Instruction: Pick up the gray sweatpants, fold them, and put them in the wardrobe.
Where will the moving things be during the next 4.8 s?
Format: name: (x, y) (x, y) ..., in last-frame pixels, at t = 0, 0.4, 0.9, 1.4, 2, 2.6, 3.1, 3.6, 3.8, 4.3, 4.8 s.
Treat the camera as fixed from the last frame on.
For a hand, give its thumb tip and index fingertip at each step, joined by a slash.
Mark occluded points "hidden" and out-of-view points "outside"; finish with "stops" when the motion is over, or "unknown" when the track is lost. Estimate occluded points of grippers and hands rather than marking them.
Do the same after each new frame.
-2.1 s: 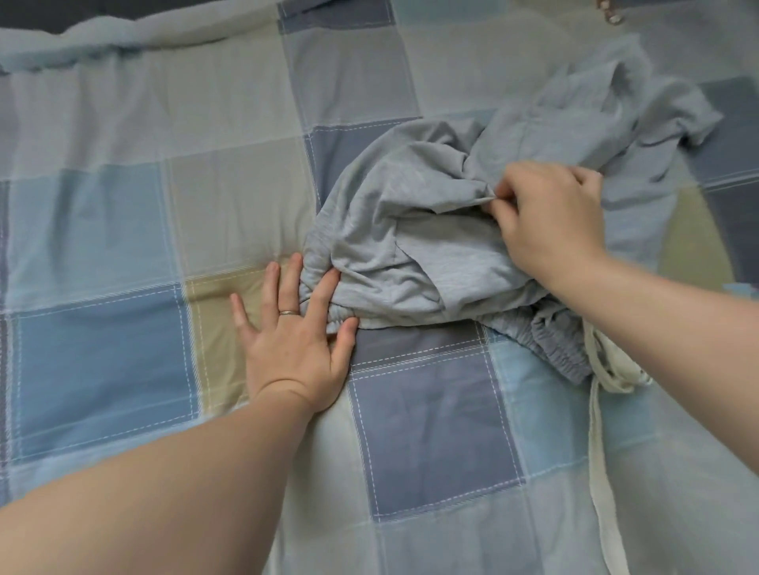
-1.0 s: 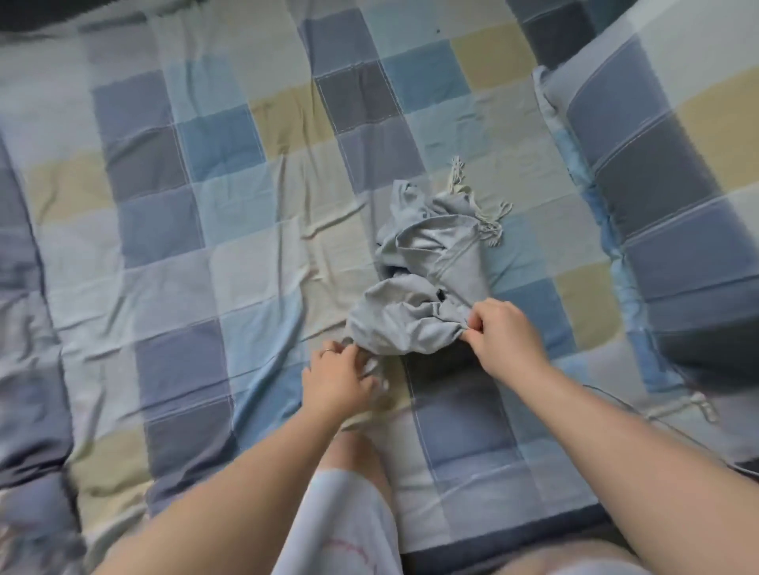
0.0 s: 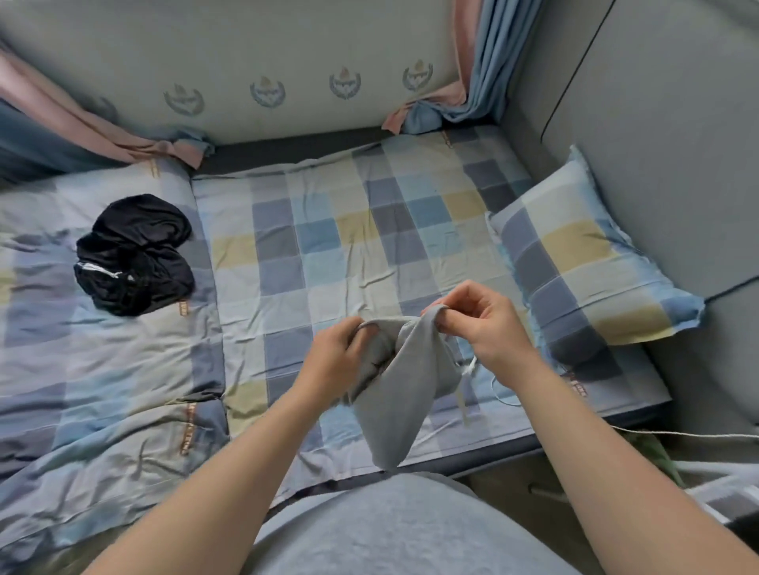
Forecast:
gray drawstring sweat shorts: (401, 377) (188, 391) (84, 413) (186, 411) (189, 388) (122, 411) (165, 411) (211, 380) (191, 381) (157, 444) (202, 420)
left hand: (370, 328)/(360, 349) (173, 276)/(184, 314) outside (49, 330)/(83, 324) (175, 387)/(177, 402) (49, 313)/(57, 329) (122, 386)/(149, 355) (206, 401)/(212, 389) (154, 382)/(149, 398) (131, 386)/(147, 374) (169, 420)/(176, 417)
right hand: (434, 314)/(441, 316) (267, 342)/(276, 330) (153, 410)/(161, 405) (203, 343)/(189, 358) (178, 272)/(166, 277) (105, 468)/(151, 369) (168, 339)/(158, 347) (186, 298)/(160, 309) (251, 279)/(226, 287) (181, 389)/(194, 390) (206, 378)/(190, 373)

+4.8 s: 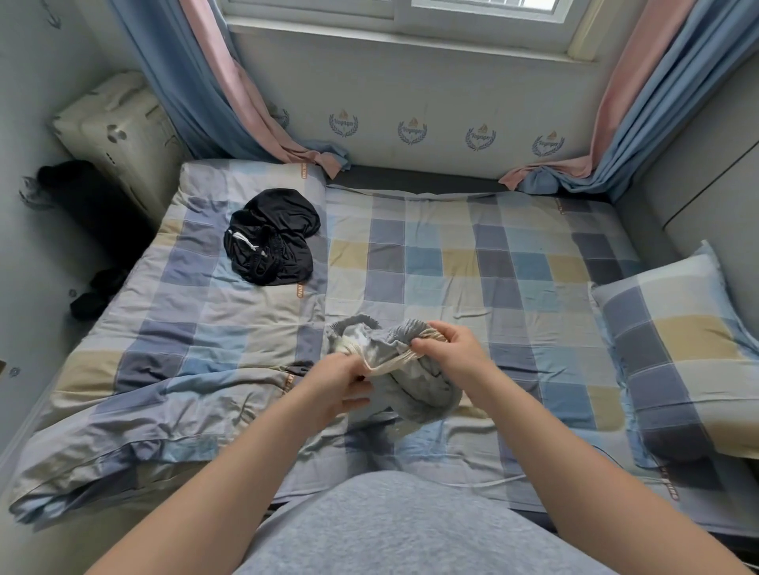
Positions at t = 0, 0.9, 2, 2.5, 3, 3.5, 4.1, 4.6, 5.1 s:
gray drawstring sweat shorts: (397, 379) (410, 385) (386, 375) (375, 378) (380, 350) (379, 315) (385, 363) (396, 337) (421, 363)
left hand: (365, 371)/(372, 371) (374, 338)/(368, 339) (232, 350)/(241, 346) (217, 346)/(225, 334) (251, 318)/(255, 303) (241, 249)/(241, 273) (365, 265)/(383, 266) (386, 300)/(390, 278) (385, 305)/(404, 284)
right hand: (410, 346)/(405, 337) (442, 321)/(443, 319) (532, 332)/(521, 329) (528, 324)/(522, 319) (507, 299)/(504, 287) (518, 250)/(529, 262) (407, 266)/(406, 273) (449, 244)/(437, 232) (449, 331)/(444, 324)

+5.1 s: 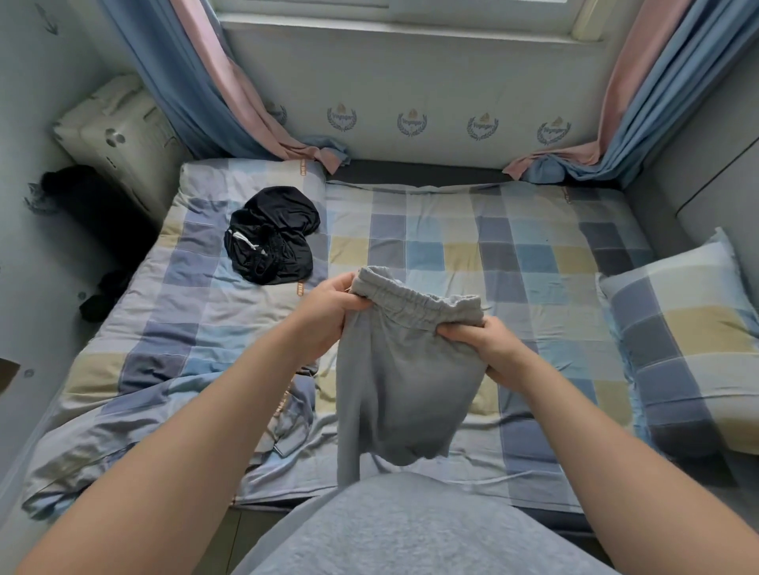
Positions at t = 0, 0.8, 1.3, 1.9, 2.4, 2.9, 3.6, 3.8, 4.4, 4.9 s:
gray drawstring sweat shorts: (406, 368) (493, 333) (447, 436) (448, 431) (442, 424) (443, 431) (491, 458) (486, 455) outside hidden
left hand: (368, 309)/(387, 287) (420, 358)/(435, 350) (399, 533)/(408, 530) (404, 444)/(410, 443) (414, 423)/(384, 414) (411, 440)/(400, 437) (434, 431)/(426, 433) (442, 415)/(437, 415) outside unknown
right hand: (434, 334)/(431, 326) (494, 374)/(499, 356) (465, 547)/(464, 535) (460, 446)/(462, 444) (469, 420)/(491, 414) (455, 438)/(460, 440) (523, 462)/(523, 463) (529, 483)/(531, 479) outside unknown

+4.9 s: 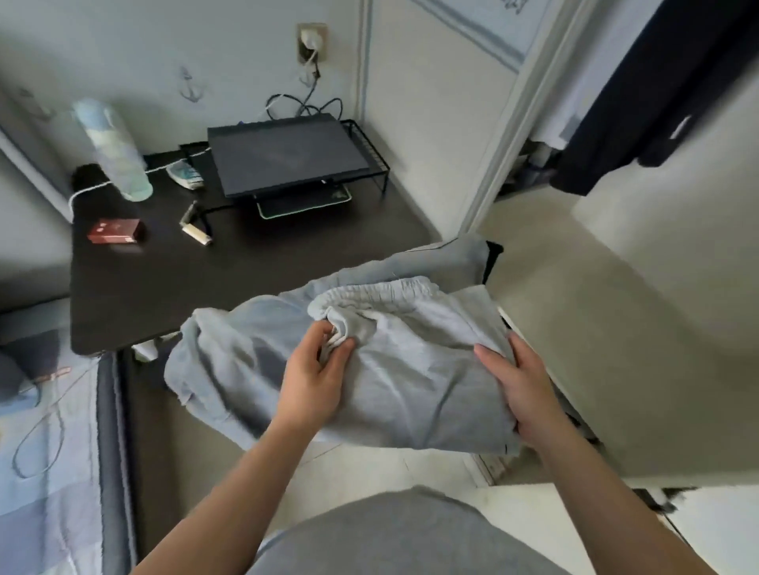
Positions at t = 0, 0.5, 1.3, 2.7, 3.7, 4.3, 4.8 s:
gray drawstring sweat shorts: (415, 370) (589, 358) (611, 350) (670, 332) (672, 341) (672, 341) hidden
left hand: (349, 342)/(339, 356) (541, 311)/(544, 310) (585, 322)/(583, 307) (636, 335)/(651, 323) (571, 333)/(573, 315) (497, 404)/(483, 363) (307, 564)/(272, 512)
right hand: (474, 347)/(475, 327) (650, 368)/(661, 359) (648, 385)/(673, 398) (660, 362)/(679, 363) (603, 373)/(625, 362) (550, 433)/(555, 396) (359, 559)/(344, 496)

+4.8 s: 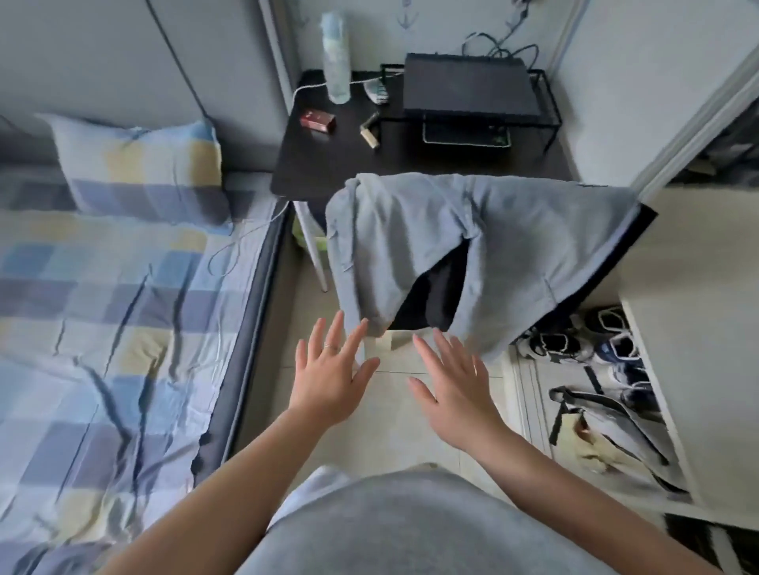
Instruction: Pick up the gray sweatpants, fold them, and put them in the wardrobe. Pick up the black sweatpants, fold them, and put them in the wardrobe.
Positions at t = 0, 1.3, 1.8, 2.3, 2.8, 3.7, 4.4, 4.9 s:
left hand: (375, 356)/(363, 319) outside outside outside outside outside outside outside
right hand: (410, 374)/(416, 333) outside outside outside outside outside outside outside

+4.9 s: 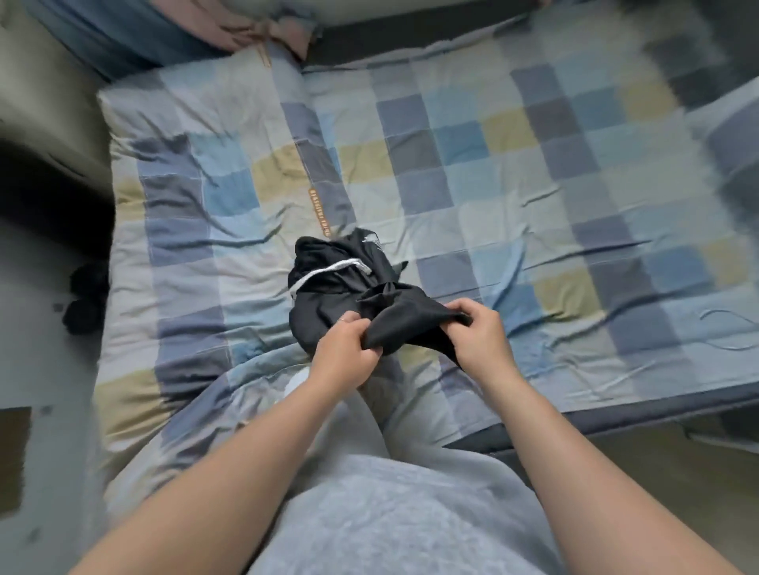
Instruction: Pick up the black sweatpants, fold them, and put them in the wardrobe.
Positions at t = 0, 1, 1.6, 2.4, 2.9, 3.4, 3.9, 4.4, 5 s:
black drawstring sweat shorts: (365, 302) outside hidden outside outside outside hidden outside outside
left hand: (376, 346)/(373, 350) (70, 464)/(193, 444) (217, 201)/(312, 263) (571, 231)/(549, 222) (728, 377)/(685, 337) (648, 311)/(641, 326) (610, 211)/(617, 181) (615, 335)/(596, 368) (554, 318)/(557, 315)
right hand: (443, 323)/(434, 320) (324, 452)/(311, 469) (394, 439)/(405, 339) (698, 257)/(688, 282) outside (749, 227)/(732, 226) (587, 312)/(576, 344) (661, 214)/(651, 224) outside

